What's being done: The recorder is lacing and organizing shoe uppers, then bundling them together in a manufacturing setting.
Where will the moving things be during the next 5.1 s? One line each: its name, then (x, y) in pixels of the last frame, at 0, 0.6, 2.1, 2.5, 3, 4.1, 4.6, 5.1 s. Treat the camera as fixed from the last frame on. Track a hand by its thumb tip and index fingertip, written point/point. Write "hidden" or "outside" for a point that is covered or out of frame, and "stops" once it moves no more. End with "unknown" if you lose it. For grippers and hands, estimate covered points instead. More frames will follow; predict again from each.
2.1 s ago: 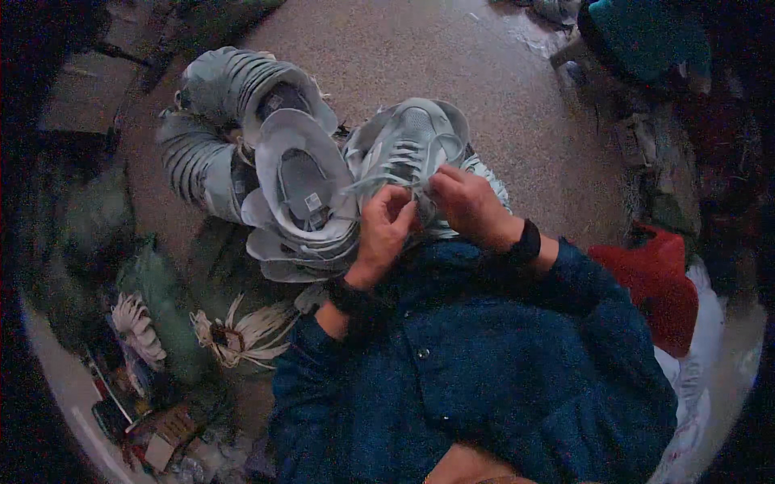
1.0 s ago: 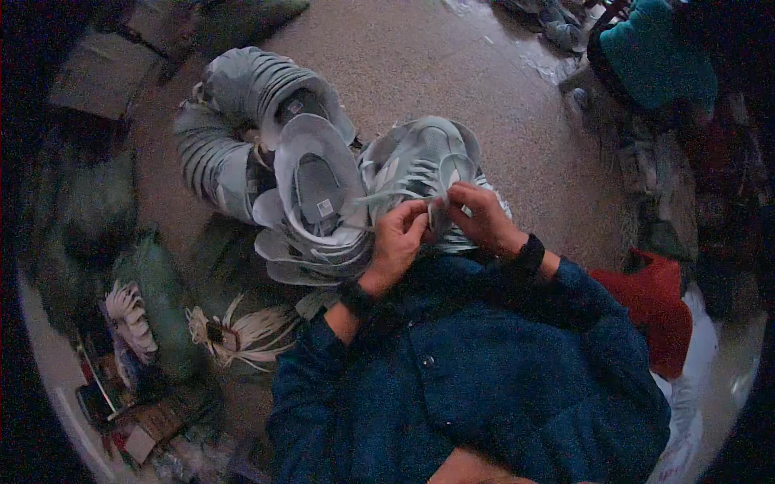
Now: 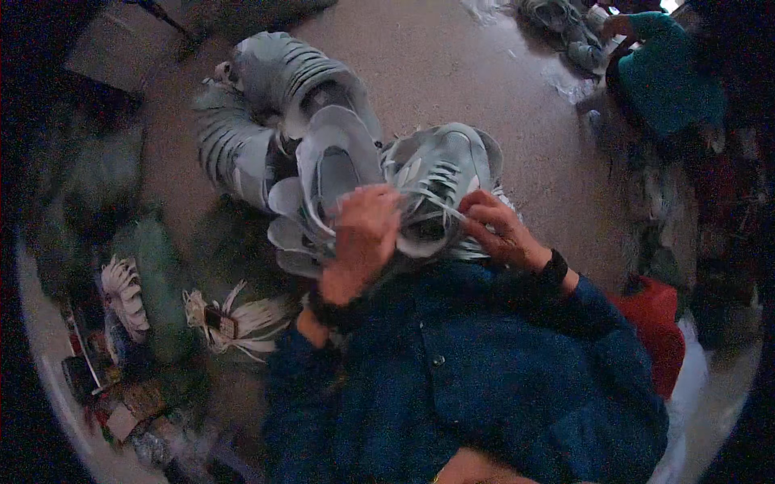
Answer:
grey laced shoe upper: (441, 181) (440, 172) (434, 183) (439, 176) (439, 172) (435, 176) (437, 177) (396, 156)
pale green shoelace: (434, 200) (426, 186) (444, 179) (445, 181) (430, 175) (423, 196) (415, 210) hidden
left hand: (396, 215)/(396, 196) (405, 195)/(413, 180) (409, 194)/(410, 193) (411, 199)/(412, 190) (411, 202)/(403, 198) (403, 185)/(397, 172) (382, 199)/(380, 188) (348, 248)/(350, 236)
right hand: (466, 228)/(468, 224) (438, 208)/(437, 187) (514, 174)/(507, 166) (425, 209)/(415, 210) (424, 199)/(425, 214) (456, 220)/(453, 209) (482, 205)/(475, 196) (409, 143)/(397, 147)

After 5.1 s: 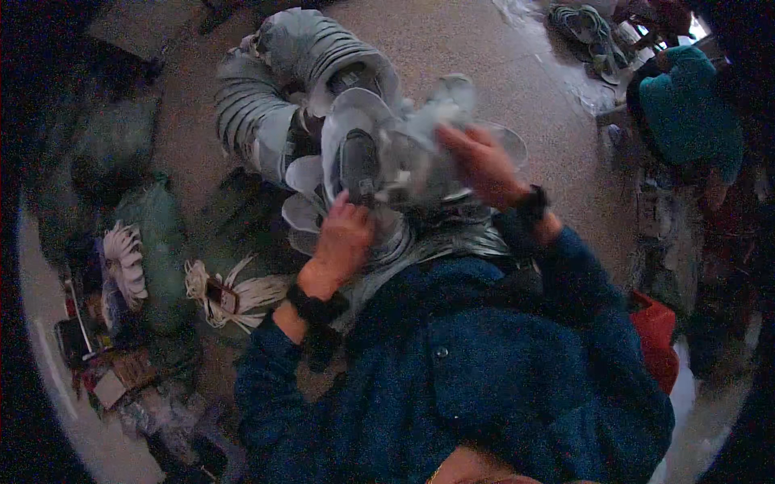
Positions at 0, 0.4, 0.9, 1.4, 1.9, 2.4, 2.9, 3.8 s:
grey laced shoe upper: (424, 145) (378, 148) (382, 145) hidden hidden hidden hidden hidden
large stack of laced grey shoe uppers: (345, 175) (345, 175) (352, 174) (337, 163) (330, 164) (357, 167) stops
stack of laced grey shoe uppers: (499, 151) (499, 151) (477, 162) (489, 146) (472, 146) (475, 166) stops
left hand: (363, 232)/(366, 221) (380, 241)/(386, 227) (407, 206)/(404, 198) (340, 161)/(346, 187) (367, 196)/(353, 196) (391, 218)/(393, 199) (380, 221)/(372, 192) (419, 197)/(411, 190)
right hand: (439, 134)/(426, 136) (418, 159)/(411, 156) (438, 197)/(429, 184) (516, 172)/(506, 156) (490, 173)/(479, 166) (425, 191)/(414, 183) (446, 179)/(448, 192) (436, 186)/(432, 188)

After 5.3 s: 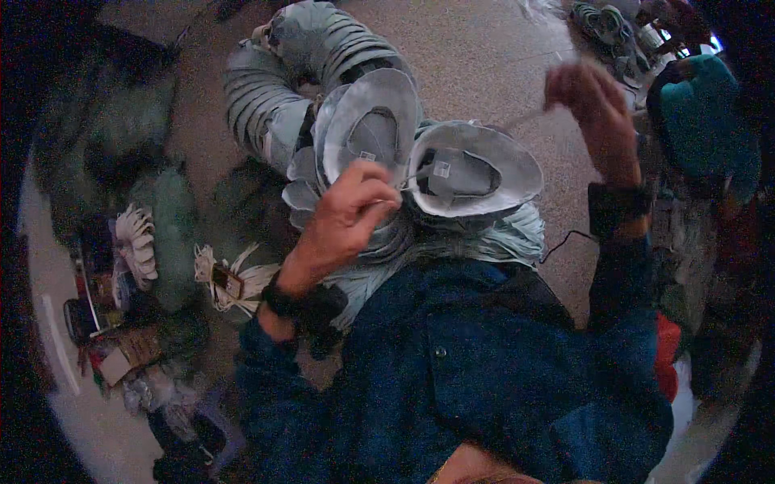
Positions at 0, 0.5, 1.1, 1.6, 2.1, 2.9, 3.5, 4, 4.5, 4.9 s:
left hand: (391, 201)/(393, 196) (387, 149)/(386, 150) (347, 214)/(339, 208) (344, 131)/(354, 155) (454, 176)/(448, 175) (431, 196)/(426, 189) (410, 199)/(417, 196) (403, 188)/(406, 179) (379, 213)/(381, 207) (385, 206)/(378, 205)
right hand: (581, 70)/(556, 76) (405, 173)/(397, 167) (455, 178)/(463, 175) (437, 117)/(444, 143) (446, 189)/(448, 189) (476, 147)/(471, 172) (511, 250)/(502, 238) (414, 182)/(406, 176) (442, 178)/(439, 169) (444, 182)/(444, 189)

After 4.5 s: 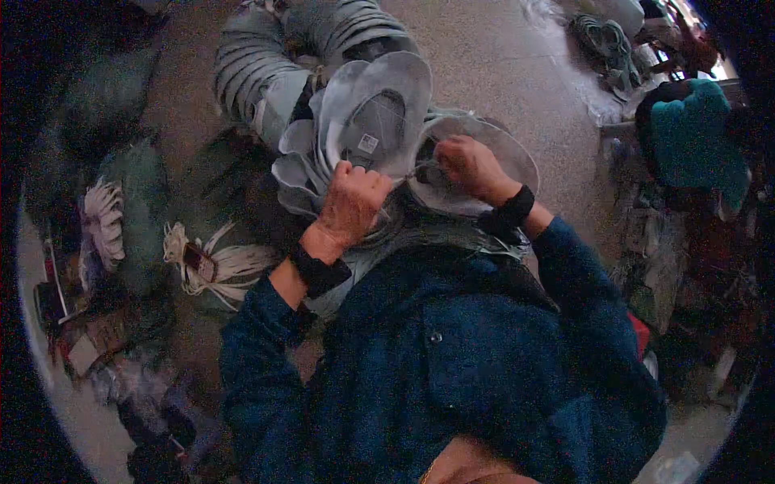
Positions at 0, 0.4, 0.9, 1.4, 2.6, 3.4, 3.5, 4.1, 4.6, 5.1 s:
large stack of laced grey shoe uppers: (360, 139) (363, 138) (354, 131) (343, 132) (212, 100) (149, 146) (153, 151) (159, 124) (282, 73) (376, 97)
stack of laced grey shoe uppers: (472, 163) (472, 163) (465, 164) (477, 175) outside hidden hidden hidden outside (509, 54)
left hand: (378, 194)/(381, 187) (387, 186)/(379, 184) (394, 197)/(394, 175) (402, 195)/(384, 191) unknown
right hand: (444, 164)/(441, 154) (449, 168)/(447, 174) (482, 150)/(477, 134) (506, 182)/(496, 160) (373, 137)/(354, 112) (372, 82)/(396, 14) (368, 90)/(386, 23) (567, 185)/(562, 189) (420, 172)/(400, 163) (425, 190)/(409, 188)

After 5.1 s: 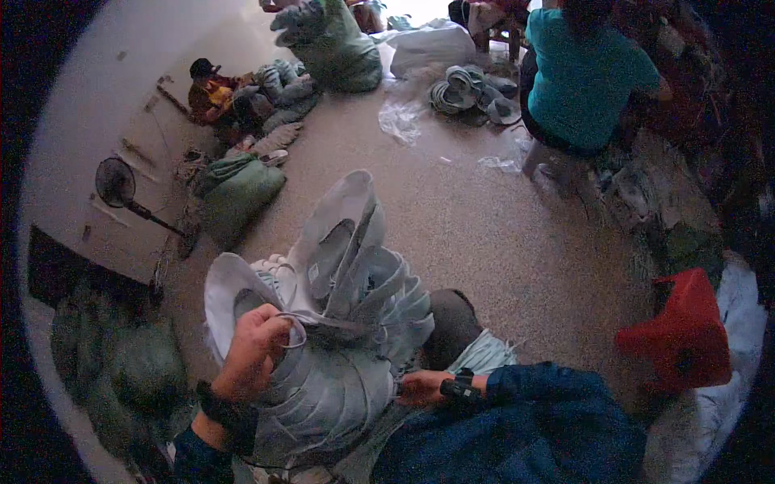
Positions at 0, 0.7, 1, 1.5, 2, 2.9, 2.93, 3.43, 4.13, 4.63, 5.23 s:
large stack of laced grey shoe uppers: (325, 345) (320, 64) (369, 105) stops
bunch of pale green shoelaces: (466, 363) (466, 363) (466, 363) (466, 363) (466, 363) (466, 363) (466, 363) (466, 363) (466, 363) (385, 430) (371, 445)
left hand: (288, 324)/(286, 333) (218, 222)/(210, 192) (285, 353)/(285, 339) (350, 404)/(351, 396) (350, 423)/(347, 414) (358, 434)/(354, 432) (358, 435)/(354, 432) (357, 435)/(352, 432) (359, 442)/(349, 436) (367, 459)/(357, 450) (335, 472)/(331, 469)
right hand: (400, 383)/(390, 387) (371, 74)/(370, 77) (410, 218)/(409, 218) (437, 246)/(436, 240) (391, 144)/(394, 138) (407, 221)/(407, 191) (406, 223)/(406, 193) (365, 185)/(364, 158) (443, 360)/(430, 346) (441, 386)/(437, 372) (464, 388)/(442, 372)

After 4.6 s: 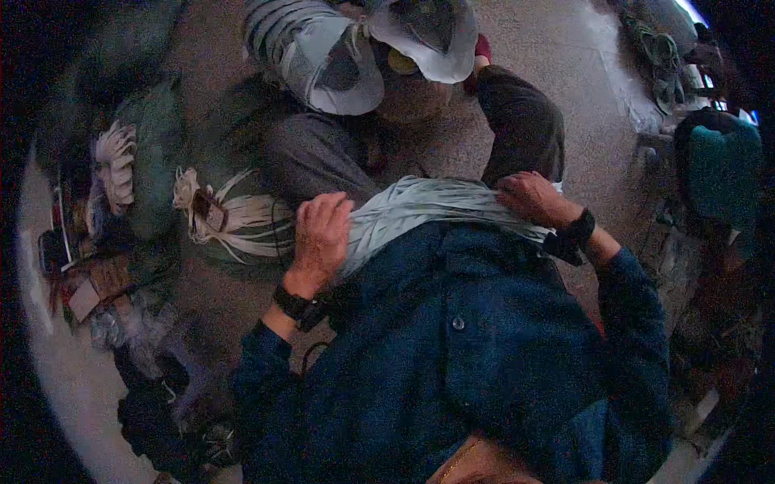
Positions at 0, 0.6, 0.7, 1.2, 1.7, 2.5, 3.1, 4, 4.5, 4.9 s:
bundle of unlaced grey shoe uppers: (357, 36) (357, 36) (357, 36) (357, 36) (351, 14) (370, 47) (490, 101) (437, 139) stops
bunch of pale green shoelaces: (436, 203) (406, 210) (404, 212) (411, 206) (551, 198) stops
left hand: (350, 225)/(349, 206) (297, 224)/(295, 215) (288, 224)/(286, 216) (271, 139)/(268, 129) (362, 40)/(360, 14) (402, 64)/(408, 48) (478, 58)/(467, 48) (428, 123)/(443, 105) (402, 134)/(402, 119) (418, 122)/(415, 141)
right hand: (499, 202)/(499, 185) (520, 225)/(517, 191) (519, 224)/(516, 191) (526, 212)/(528, 183) (483, 119)/(480, 103) (462, 75)/(456, 65) (508, 294)/(503, 172) (470, 195)/(455, 165) (461, 150)/(450, 142) (462, 155)/(452, 138)

